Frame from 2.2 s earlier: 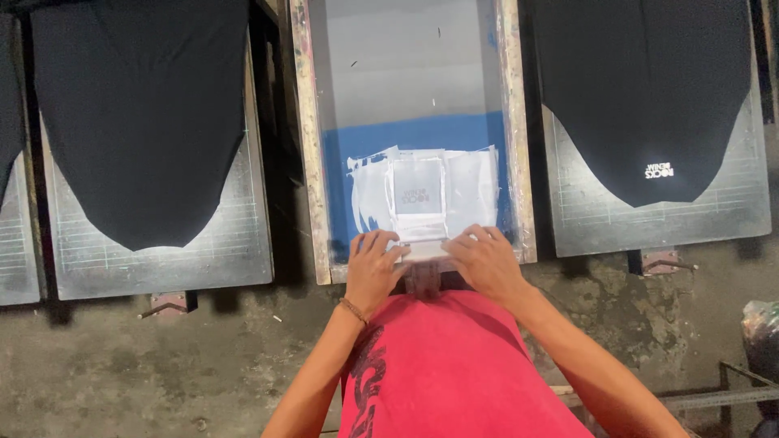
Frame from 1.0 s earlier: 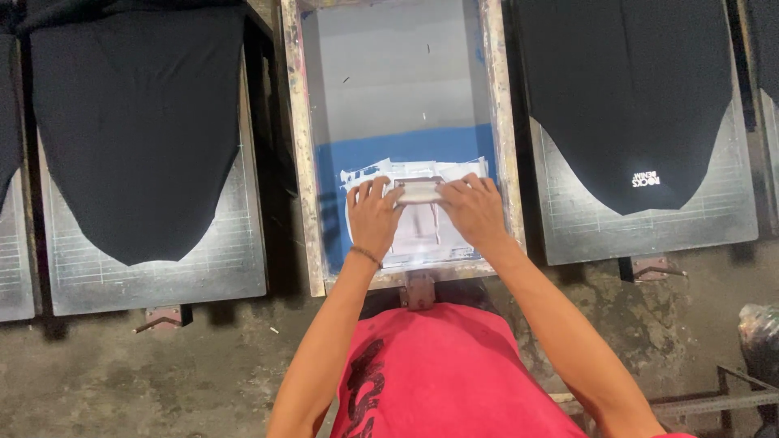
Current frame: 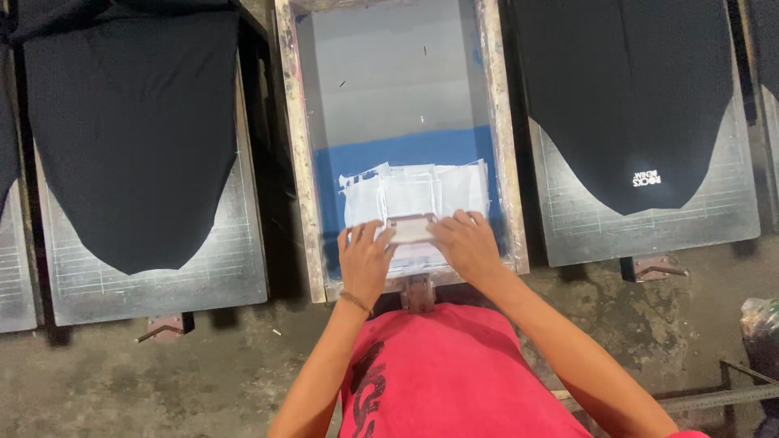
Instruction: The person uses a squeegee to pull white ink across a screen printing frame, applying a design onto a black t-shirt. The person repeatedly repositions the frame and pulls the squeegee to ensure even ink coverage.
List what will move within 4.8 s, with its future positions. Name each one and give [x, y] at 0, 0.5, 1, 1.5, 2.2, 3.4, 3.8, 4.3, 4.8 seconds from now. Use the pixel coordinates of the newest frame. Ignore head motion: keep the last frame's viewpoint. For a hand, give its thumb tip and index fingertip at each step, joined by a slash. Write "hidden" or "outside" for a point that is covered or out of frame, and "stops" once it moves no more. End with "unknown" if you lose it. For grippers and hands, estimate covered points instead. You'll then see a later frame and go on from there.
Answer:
small metal-handled squeegee: [411, 230] [409, 190] [413, 239] [418, 267] [423, 276] stops
left hand: [396, 243]/[391, 233] [392, 199]/[387, 189] [399, 252]/[392, 242] [403, 290]/[399, 274] [324, 234]/[298, 211] stops
right hand: [431, 242]/[437, 236] [430, 195]/[430, 188] [431, 250]/[436, 243] [439, 284]/[440, 273] [502, 219]/[528, 191] [504, 222]/[520, 194] [503, 223]/[520, 196] [504, 225]/[521, 198] [505, 219]/[520, 192]

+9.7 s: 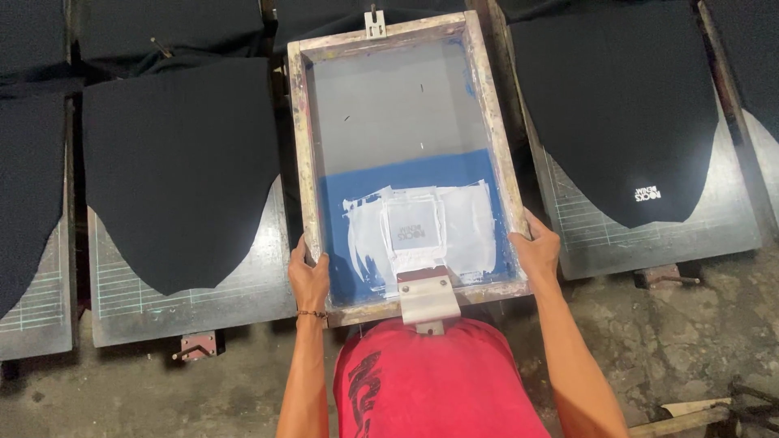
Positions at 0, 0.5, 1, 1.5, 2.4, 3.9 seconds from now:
small metal-handled squeegee: [427, 296] [428, 294] [425, 295] [427, 289] [426, 294] [414, 282]
left hand: [322, 257]/[304, 236] [326, 258]/[307, 237] [327, 257]/[307, 236] [328, 259]/[307, 237] [330, 264]/[311, 239] [392, 304]/[394, 292]
right hand: [504, 238]/[518, 211] [503, 237]/[516, 209] [500, 237]/[515, 211] [504, 242]/[520, 212] [505, 251]/[518, 218] [438, 296]/[437, 287]

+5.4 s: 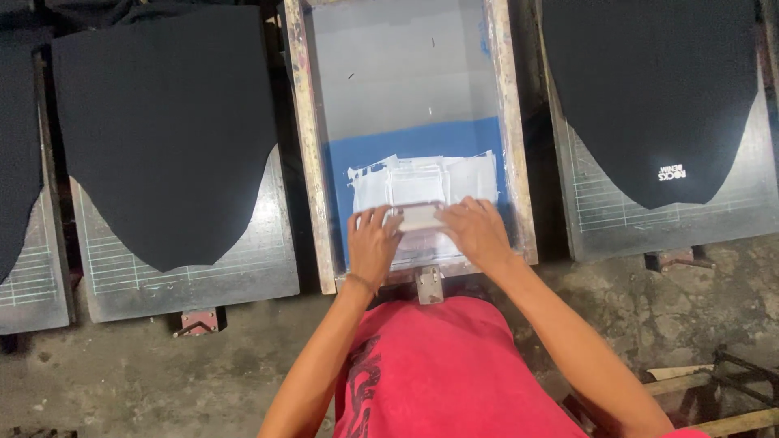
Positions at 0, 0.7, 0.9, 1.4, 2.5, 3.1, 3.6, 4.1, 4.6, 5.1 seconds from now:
wooden screen printing frame: [409, 129] [409, 129] [409, 129] [409, 129] [409, 129] [414, 130] [414, 132] [415, 133] [416, 140] [393, 131]
small metal-handled squeegee: [419, 217] [419, 210] [423, 232] [420, 184] [427, 258] [430, 261] [429, 263] [429, 263] [432, 275] [413, 271]
left hand: [399, 234]/[400, 220] [402, 225]/[402, 212] [405, 245]/[404, 233] [401, 198]/[398, 187] [412, 278]/[404, 260] [335, 227]/[308, 206] [335, 229]/[315, 208] [331, 228]/[312, 208] [331, 238]/[311, 218] [309, 232]/[289, 212]
right hand: [440, 228]/[439, 222] [437, 222]/[442, 217] [442, 240]/[447, 235] [439, 195]/[438, 187] [444, 287]/[452, 268] [511, 214]/[533, 190] [510, 218]/[528, 195] [509, 215]/[527, 189] [515, 222]/[530, 196] [500, 217]/[518, 189]

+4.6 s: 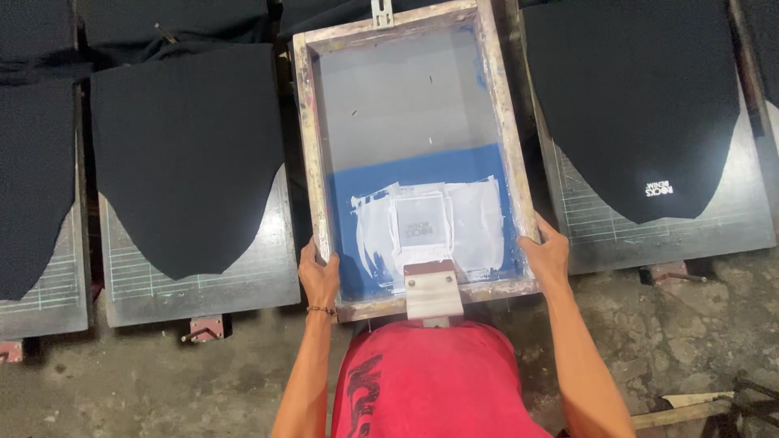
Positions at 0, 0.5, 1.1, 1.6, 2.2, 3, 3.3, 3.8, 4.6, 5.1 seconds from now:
wooden screen printing frame: [414, 161] [393, 152] [289, 162] [292, 165] [287, 167] [296, 167] [301, 167] [303, 165] stops
small metal-handled squeegee: [432, 291] [413, 287] [317, 294] [326, 295] [329, 293] [330, 290] [332, 290] [333, 290] [329, 286] [336, 285]
left hand: [335, 255]/[316, 236] [314, 248]/[295, 230] [218, 257]/[202, 234] [232, 262]/[217, 241] [233, 266]/[218, 248] [234, 259]/[220, 236] [240, 258]/[224, 237] [244, 257]/[227, 237] [241, 251]/[224, 230] [249, 257]/[228, 235]
right hand: [512, 239]/[527, 213] [497, 233]/[514, 207] [395, 242]/[416, 216] [398, 241]/[417, 212] [401, 237]/[418, 207] [410, 241]/[428, 214] [410, 242]/[430, 215] [406, 243]/[427, 215] [402, 241]/[421, 214] [417, 244]/[434, 218]

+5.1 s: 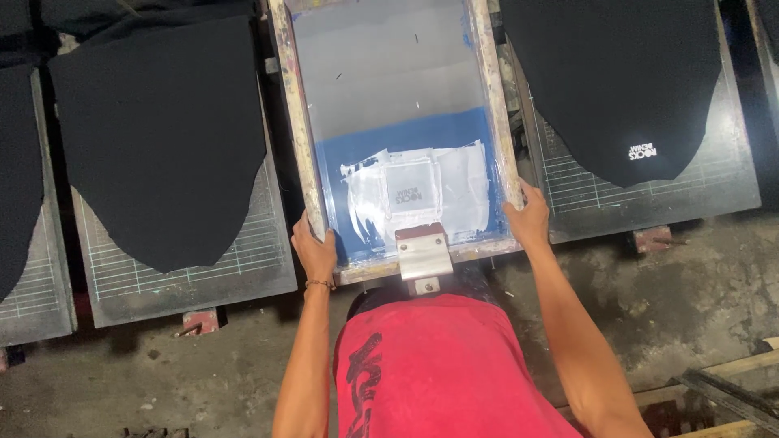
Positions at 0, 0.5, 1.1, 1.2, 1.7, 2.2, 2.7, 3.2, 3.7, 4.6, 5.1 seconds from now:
small metal-handled squeegee: [424, 253] [421, 256] [424, 258] [424, 258] [420, 251] [418, 245] [416, 235] [412, 188] [418, 225] [413, 204] [413, 220]
left hand: [329, 231]/[305, 210] [327, 233]/[305, 213] [331, 238]/[303, 216] [343, 243]/[322, 221] [403, 285]/[402, 259] [398, 255]/[404, 244] [395, 256]/[399, 244] [388, 203]/[394, 189] [399, 243]/[402, 230] [389, 215]/[392, 203] [394, 239]/[397, 226]
right hand: [505, 206]/[519, 180] [502, 207]/[518, 184] [502, 214]/[521, 184] [483, 222]/[498, 189] [439, 271]/[430, 255] [442, 255]/[443, 248] [443, 250]/[438, 242] [437, 196]/[433, 188] [443, 233]/[441, 227] [435, 211]/[433, 204] [439, 233]/[436, 223]

